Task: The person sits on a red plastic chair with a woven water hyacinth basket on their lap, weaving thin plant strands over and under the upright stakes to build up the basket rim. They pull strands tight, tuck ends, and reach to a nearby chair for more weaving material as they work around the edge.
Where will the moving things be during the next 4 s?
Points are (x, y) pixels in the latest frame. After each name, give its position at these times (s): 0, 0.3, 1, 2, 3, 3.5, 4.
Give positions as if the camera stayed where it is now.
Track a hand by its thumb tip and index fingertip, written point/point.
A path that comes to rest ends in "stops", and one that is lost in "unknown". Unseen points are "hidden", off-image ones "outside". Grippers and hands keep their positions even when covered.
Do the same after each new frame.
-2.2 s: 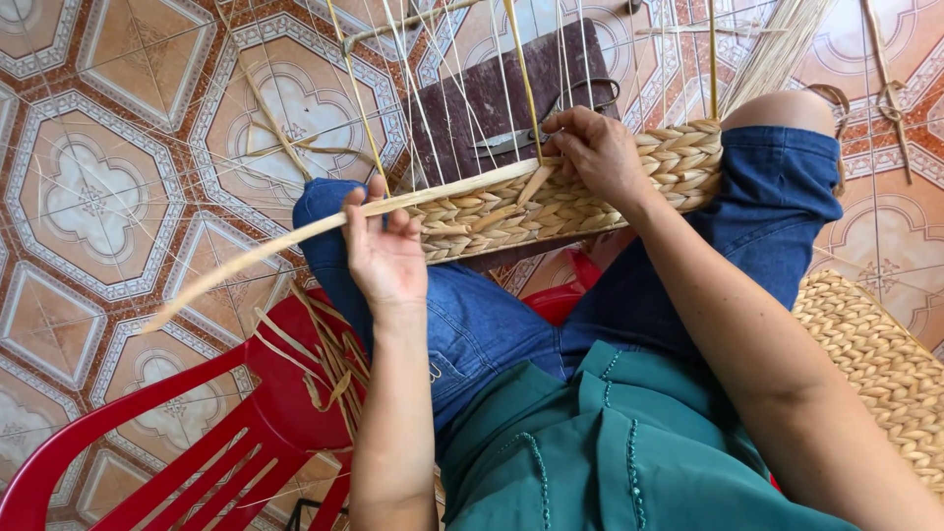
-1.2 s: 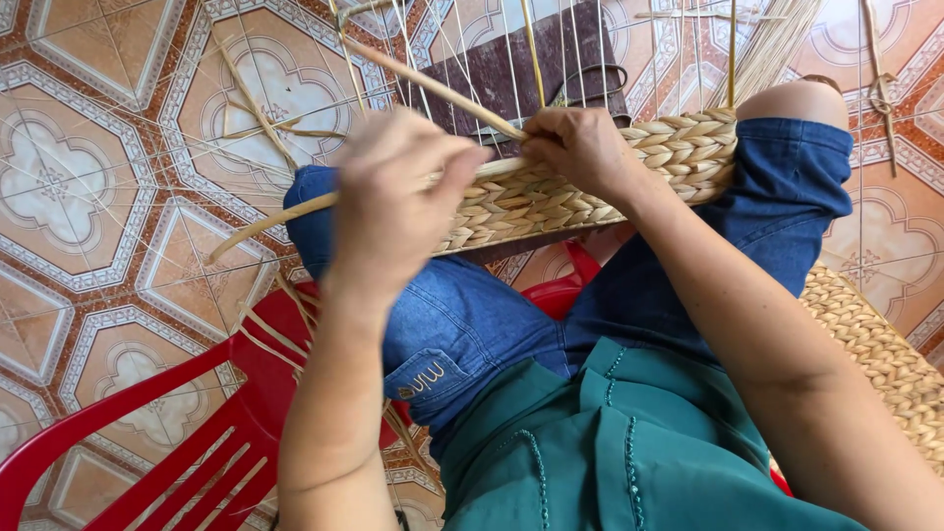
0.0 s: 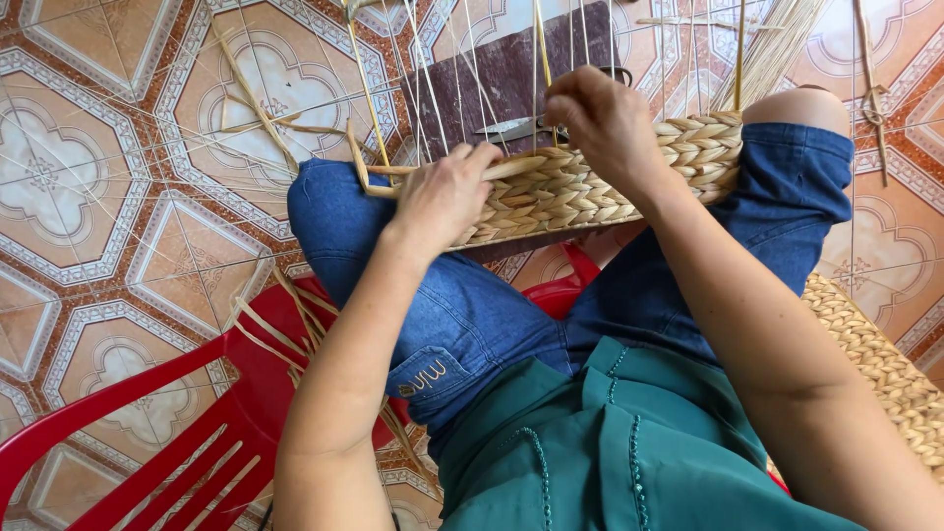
long pale water hyacinth strand: (369, 189) (390, 164) (439, 8) (357, 226) (381, 117) (372, 173) (340, 171)
short tan water hyacinth strand: (406, 170) (402, 169) (393, 166) (452, 178) (494, 81) (459, 176) hidden
left hand: (490, 194)/(492, 152) (427, 177)/(428, 159) (499, 109)/(507, 130) (420, 195)/(417, 212) (492, 130)/(499, 124) (451, 177)/(432, 179) (457, 198)/(439, 158)
right hand: (545, 117)/(545, 108) (511, 166)/(506, 148) (529, 128)/(531, 132) (511, 139)/(518, 134) (512, 140)/(518, 135) (503, 145)/(497, 150) (500, 139)/(500, 123)

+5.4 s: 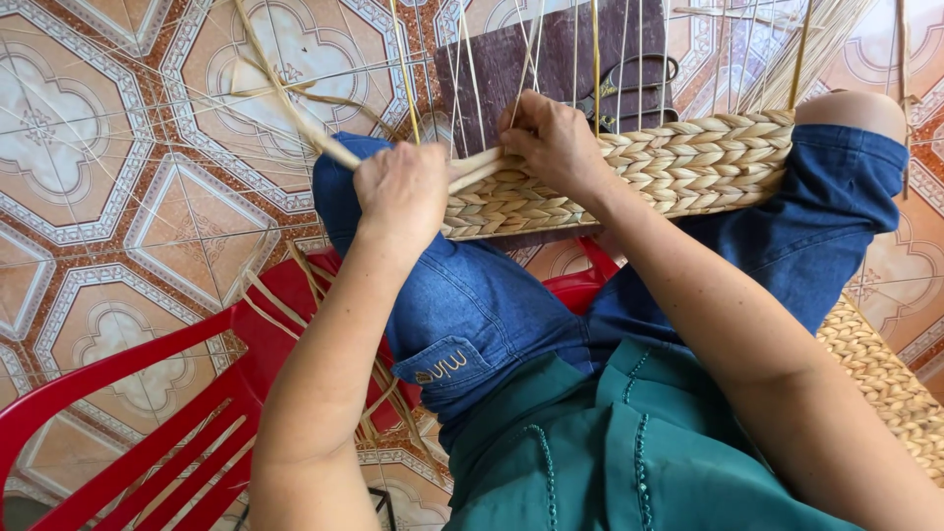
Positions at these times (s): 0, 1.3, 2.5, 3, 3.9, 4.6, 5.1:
woven water hyacinth basket panel with stakes: (612, 174) (612, 172) (610, 175) (605, 171) (590, 168) (588, 162) (581, 164)
long pale water hyacinth strand: (347, 156) (347, 156) (375, 199) (379, 229) (374, 219) stops
short tan water hyacinth strand: (472, 165) hidden (442, 142) stops
brown-tipped water hyacinth strand: hidden hidden hidden hidden (330, 327) (303, 337) (103, 360)
thin tan water hyacinth strand: hidden hidden hidden hidden (340, 353) (318, 360) (189, 371)
left hand: (450, 175)/(433, 171) (492, 144)/(483, 137) (439, 161)/(424, 136) (395, 207)/(383, 200) (299, 275)/(298, 283) (235, 302)/(234, 299) outside
right hand: (505, 134)/(506, 132) (495, 128)/(495, 130) (592, 215)/(594, 148) (593, 219)/(586, 150) (605, 212)/(593, 164) (611, 208)/(597, 161) (603, 213)/(591, 161)

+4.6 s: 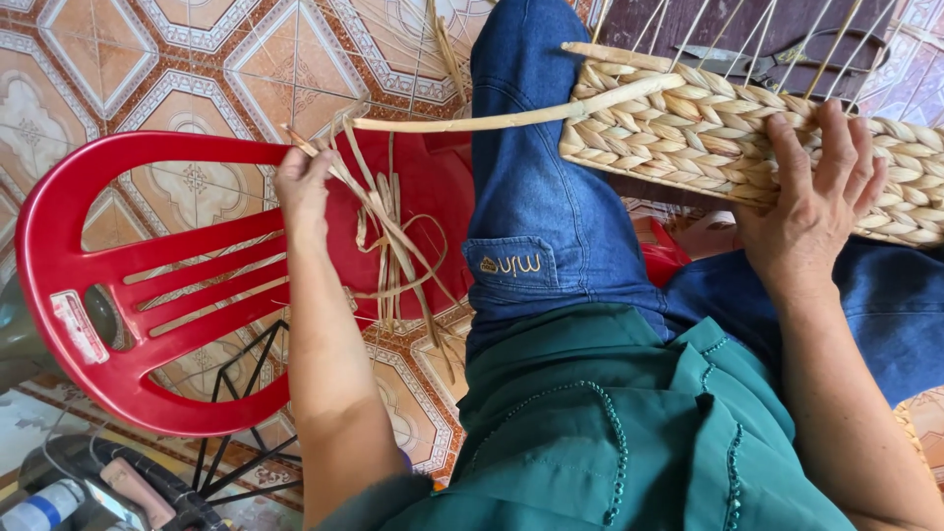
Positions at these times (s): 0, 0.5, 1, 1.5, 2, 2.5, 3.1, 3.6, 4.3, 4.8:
woven water hyacinth basket panel with stakes: (760, 146) (757, 143) (802, 152) (802, 152) (802, 152) (802, 152) (802, 152) (800, 141) (800, 140) (806, 134)
long pale water hyacinth strand: (516, 119) (516, 119) (516, 119) (516, 119) (516, 119) (516, 119) (516, 119) (516, 119) (527, 65) (587, 38)
brown-tipped water hyacinth strand: (376, 214) (211, 140) (455, 168) (519, 142) (517, 111) (516, 125) (488, 63) (479, 56) (482, 38) (477, 9)
thin tan water hyacinth strand: (395, 236) (294, 184) (487, 253) (626, 251) (513, 299) (513, 299) hidden hidden hidden hidden
left hand: (329, 151)/(330, 148) (117, 109)/(111, 99) (458, 116)/(455, 94) (534, 92)/(560, 64) (529, 118)/(540, 68) (414, 148)/(421, 127) (653, 48)/(668, 19) (687, 47)/(690, 35) (680, 76)/(688, 32) (638, 60)/(646, 39)
right hand: (754, 206)/(775, 147) (747, 207)/(774, 143) (614, 169)/(614, 119) (613, 116)/(614, 117) (555, 125)/(561, 74) (747, 90)/(749, 85) (745, 42)/(748, 11) (728, 83)/(741, 81) (717, 18)/(722, 19) (685, 35)/(694, 20)

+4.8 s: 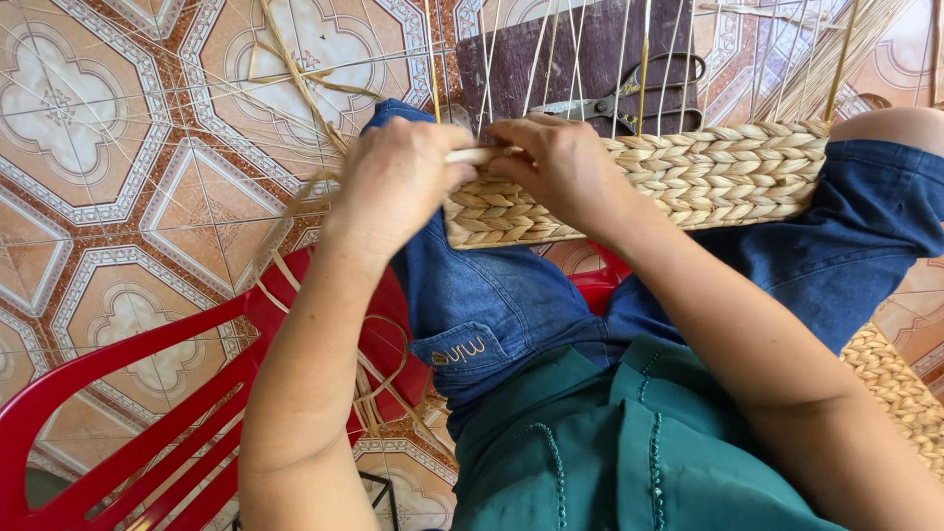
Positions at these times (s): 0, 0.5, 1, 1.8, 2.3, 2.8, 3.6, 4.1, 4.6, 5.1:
long pale water hyacinth strand: (428, 159) (451, 40) (437, 33) (346, 127) (420, 161) (390, 119) (457, 180) (417, 117) (441, 157) (401, 221)
brown-tipped water hyacinth strand: (317, 184) (387, 112) (402, 103) (410, 103) (389, 95) (328, 96) (434, 53) (314, 42) (344, 58) (311, 226)
left hand: (471, 172)/(472, 152) (492, 128)/(484, 131) (510, 116)/(518, 123) (466, 170)/(465, 143) (420, 172)/(404, 165) (404, 167)/(380, 155) (463, 108)/(472, 116) (272, 72)/(320, 76) (453, 157)/(434, 141) (437, 159)/(433, 158)
right hand: (500, 142)/(503, 125) (507, 130)/(515, 121) (508, 126)/(507, 124) (513, 108)/(516, 103) (470, 157)/(475, 143) (478, 142)/(484, 134) (492, 132)/(493, 119) (483, 128)/(487, 123) (475, 141)/(475, 128) (466, 136)/(469, 128)

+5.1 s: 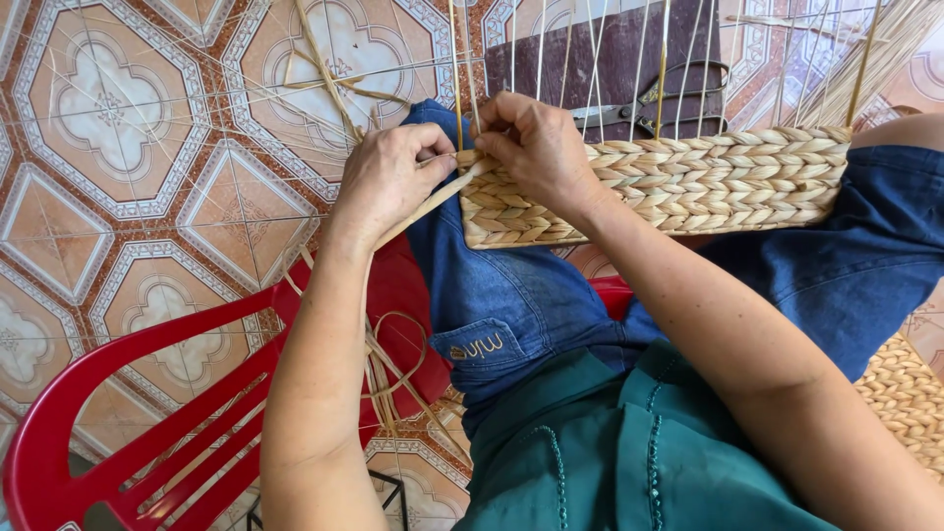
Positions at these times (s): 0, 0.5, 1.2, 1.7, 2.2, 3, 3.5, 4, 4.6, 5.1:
long pale water hyacinth strand: (416, 214) (454, 181) (390, 49) (460, 40) (461, 41) (339, 149) (340, 92) (359, 106) (366, 111) (418, 118)
brown-tipped water hyacinth strand: (332, 221) (333, 263) (421, 169) (405, 207) (416, 210) (423, 211) (391, 186) (334, 146) (483, 93) (493, 42)
left hand: (453, 159)/(449, 158) (476, 193)/(466, 145) (429, 132)/(428, 110) (444, 91)/(441, 73) (448, 115)/(441, 92) (440, 211)/(441, 220) (457, 166)/(461, 169) (446, 149)/(452, 152) (459, 153)/(471, 143) (460, 149)/(446, 117)
right hand: (482, 136)/(484, 129) (476, 133)/(479, 127) (469, 129)/(473, 114) (477, 118)/(472, 120) (478, 124)/(474, 118) (433, 167)/(460, 144) (424, 140)/(435, 121) (436, 144)/(440, 127) (491, 122)/(501, 86) (503, 137)/(507, 90)

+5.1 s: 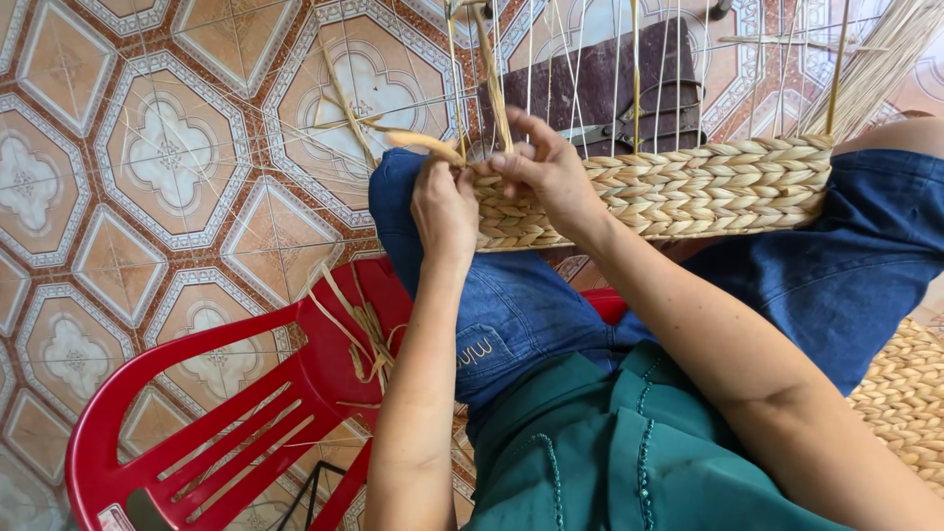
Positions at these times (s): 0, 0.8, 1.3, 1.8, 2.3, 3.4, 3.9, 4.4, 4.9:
long pale water hyacinth strand: (425, 143) (501, 93) (485, 90) (548, 162) (506, 165) (554, 193) (554, 193) (563, 184) (564, 139)
brown-tipped water hyacinth strand: (491, 74) (512, 287) (514, 294) (514, 294) (550, 301) (610, 61) (569, 152) (573, 164) hidden
left hand: (466, 170)/(452, 141) (474, 154)/(475, 151) (476, 147)/(483, 146) (486, 133)/(496, 140) (481, 136)/(482, 134) (495, 145)/(496, 144) (506, 139)/(514, 147) (515, 135)/(495, 112) (521, 146)/(508, 129)
right hand: (501, 157)/(505, 115) (518, 150)/(510, 144) (476, 153)/(481, 150) (550, 162)/(575, 159) (519, 184)/(525, 170) (554, 115)/(535, 123) (567, 161)/(599, 151) (575, 173)/(612, 171) (589, 134)/(583, 131)

